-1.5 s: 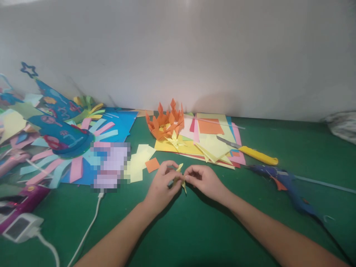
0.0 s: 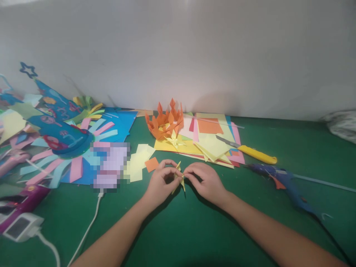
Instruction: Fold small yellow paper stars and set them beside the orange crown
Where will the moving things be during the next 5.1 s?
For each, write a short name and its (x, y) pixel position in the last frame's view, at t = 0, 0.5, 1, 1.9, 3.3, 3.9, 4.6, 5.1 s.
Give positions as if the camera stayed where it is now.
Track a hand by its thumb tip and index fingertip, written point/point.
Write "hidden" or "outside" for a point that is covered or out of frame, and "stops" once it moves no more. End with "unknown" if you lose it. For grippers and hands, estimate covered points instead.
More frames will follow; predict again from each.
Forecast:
small yellow folded paper star: (181, 177) (182, 177) (180, 175) (172, 170) (175, 170) stops
left hand: (180, 176)/(182, 177) (179, 179)/(183, 181) (179, 174)/(180, 174) (174, 170)/(173, 164) (179, 173)/(169, 162) (179, 173)/(168, 162) (180, 175)/(169, 162) (182, 176)/(171, 163)

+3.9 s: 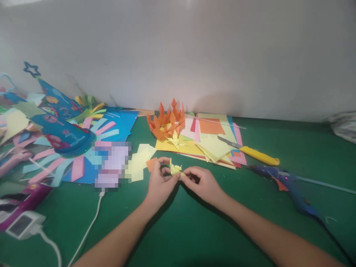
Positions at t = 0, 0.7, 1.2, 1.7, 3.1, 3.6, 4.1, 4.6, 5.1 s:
right hand: (182, 176)/(183, 181) (183, 175)/(184, 177) (183, 175)/(184, 177) (184, 175)/(182, 174) (183, 175)/(181, 177) (184, 177)/(183, 182) (184, 175)/(182, 179) stops

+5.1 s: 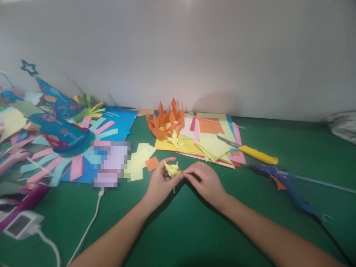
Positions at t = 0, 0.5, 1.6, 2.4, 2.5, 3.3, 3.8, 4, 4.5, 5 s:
small yellow folded paper star: (173, 171) (175, 172) (173, 169) (175, 168) (174, 167) (172, 169) (175, 162) (176, 162) (170, 154) (163, 145)
left hand: (184, 175)/(175, 161) (182, 177)/(178, 165) (184, 176)/(175, 165) (183, 171)/(175, 162) (181, 170)/(174, 162) (182, 172)/(172, 163) (177, 165)/(172, 160) (177, 166)/(175, 161) (165, 159)/(164, 157) (155, 145)/(157, 141)
right hand: (185, 173)/(183, 177) (184, 174)/(187, 181) (185, 175)/(184, 180) (186, 174)/(185, 177) (186, 172)/(185, 173) (184, 173)/(184, 174) (184, 172)/(184, 169) (181, 178)/(186, 155) (186, 170)/(183, 157) (192, 165)/(184, 156)

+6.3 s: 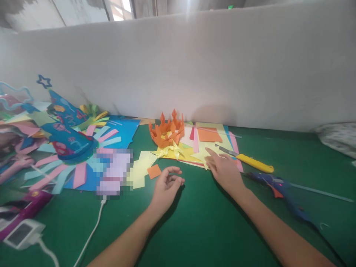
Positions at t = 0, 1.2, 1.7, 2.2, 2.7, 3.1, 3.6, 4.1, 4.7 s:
pale yellow paper square: (207, 154) (206, 153) (203, 153) (181, 186) (187, 184) (186, 184) (190, 185) (188, 179) (193, 181)
left hand: (183, 178)/(179, 172) (182, 179)/(179, 174) (183, 178)/(179, 173) (187, 184)/(185, 170) (185, 180)/(185, 174) (185, 180)/(185, 174) (185, 181)/(186, 179) (185, 179)/(182, 178) (189, 185)/(184, 175)
right hand: (209, 162)/(204, 150) (218, 164)/(210, 158) (215, 164)/(204, 153) (197, 186)/(185, 179) (200, 177)/(190, 178) (193, 191)/(185, 186) (193, 183)/(194, 189) (195, 184)/(192, 164) (191, 183)/(187, 183)

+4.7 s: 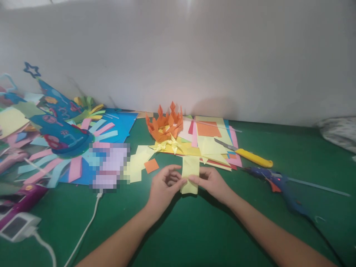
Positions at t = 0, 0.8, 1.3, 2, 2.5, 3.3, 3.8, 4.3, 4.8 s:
pale yellow paper square: (190, 175) (191, 174) (190, 175) (192, 182) (192, 182) (191, 182) (183, 180) stops
left hand: (186, 179)/(181, 170) (185, 178)/(178, 177) (183, 178)/(183, 178) (185, 184)/(188, 169) (185, 184)/(189, 169) (184, 182)/(188, 172) (177, 178)/(181, 173) (179, 179)/(184, 178) (180, 179)/(183, 176)
right hand: (188, 178)/(185, 178) (188, 174)/(186, 177) (187, 175)/(185, 177) (191, 168)/(187, 169) (190, 170)/(198, 177) (189, 171)/(199, 178) (184, 183)/(180, 173) (183, 185)/(178, 174) (183, 186)/(181, 177)

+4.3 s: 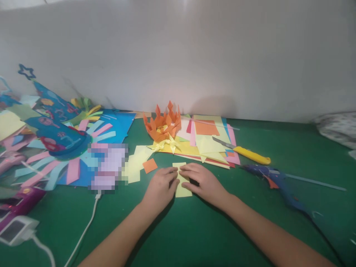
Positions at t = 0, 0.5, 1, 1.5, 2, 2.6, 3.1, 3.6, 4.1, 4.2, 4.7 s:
left hand: (177, 178)/(182, 177) (178, 179)/(181, 175) (176, 178)/(181, 176) (177, 179)/(183, 177) (183, 183)/(181, 175) (160, 163)/(162, 157) (180, 177)/(173, 161) (168, 173)/(171, 172) (171, 179)/(175, 172) (170, 178)/(175, 173) (181, 190)/(179, 187)
right hand: (182, 184)/(177, 174) (182, 185)/(179, 176) (188, 202)/(193, 201) (190, 174)/(185, 169) (189, 201)/(185, 174) (192, 178)/(187, 176) (196, 167)/(195, 170) (193, 180)/(191, 168) (190, 191)/(185, 193) (191, 191)/(185, 193) (189, 191)/(189, 193)

